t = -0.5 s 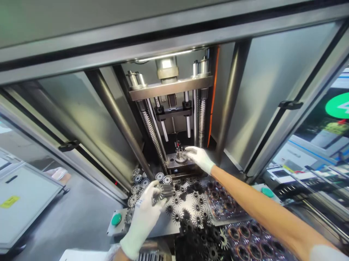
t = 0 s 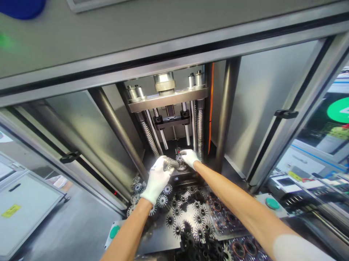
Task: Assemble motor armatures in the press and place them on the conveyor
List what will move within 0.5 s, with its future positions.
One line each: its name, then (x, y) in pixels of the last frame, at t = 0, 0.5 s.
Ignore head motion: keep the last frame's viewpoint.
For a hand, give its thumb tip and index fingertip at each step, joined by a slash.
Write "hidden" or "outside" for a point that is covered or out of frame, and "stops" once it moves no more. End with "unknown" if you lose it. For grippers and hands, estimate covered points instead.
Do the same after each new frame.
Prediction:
slotted steel rotor core: (172, 164) (180, 152)
black star-shaped end insulator: (179, 157) (183, 165)
left hand: (171, 168)/(170, 161) (180, 155)/(181, 151)
right hand: (183, 156)/(180, 153) (191, 232)/(183, 215)

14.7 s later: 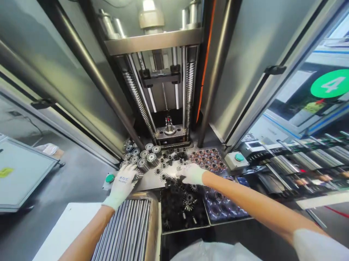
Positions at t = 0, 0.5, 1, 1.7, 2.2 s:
slotted steel rotor core: (136, 175) (135, 169) (138, 170) (146, 158) (159, 132)
black star-shaped end insulator: hidden hidden (171, 152) (169, 121) (169, 122)
left hand: (134, 179)/(137, 174) (132, 175)/(131, 171) (137, 175)/(132, 175) (143, 163)/(140, 162) (157, 135)/(155, 127)
right hand: (184, 181)/(177, 176) (178, 145)/(177, 145) (172, 156)/(169, 147) (171, 119)/(169, 116) (171, 120)/(169, 117)

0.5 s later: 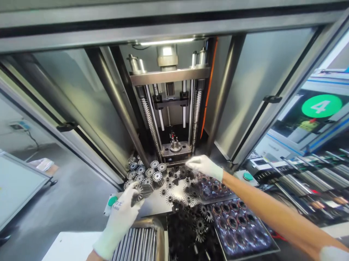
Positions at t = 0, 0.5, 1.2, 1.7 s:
slotted steel rotor core: (143, 191) (147, 193) (156, 179) (169, 152)
black star-shaped end insulator: hidden (178, 171) (176, 139) (175, 140)
left hand: (140, 199)/(139, 195) (146, 199)/(141, 199) (153, 185)/(150, 184) (167, 155)/(165, 147)
right hand: (188, 165)/(186, 165) (179, 176)/(176, 166) (178, 138)/(176, 134) (178, 139)/(175, 136)

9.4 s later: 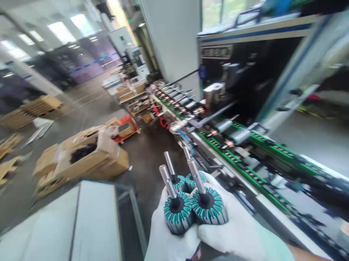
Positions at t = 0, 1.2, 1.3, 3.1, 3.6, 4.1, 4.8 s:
bunch of four motor armatures: (192, 205) outside outside hidden hidden hidden hidden
motor armature with copper commutator: (240, 136) (240, 136) (240, 136) (240, 136) (240, 136) (239, 138) (246, 144)
motor armature with copper commutator: (224, 126) (224, 126) (224, 126) (224, 126) (224, 126) (224, 126) (229, 132)
left hand: (209, 217)/(196, 189) outside outside (135, 207)/(140, 196) (224, 152)/(222, 143) (226, 132)/(224, 125) (227, 124)/(225, 117)
right hand: (205, 236)/(191, 195) outside outside (142, 190)/(148, 185) (269, 139)/(264, 140) (250, 124)/(242, 128) (257, 131)/(253, 133)

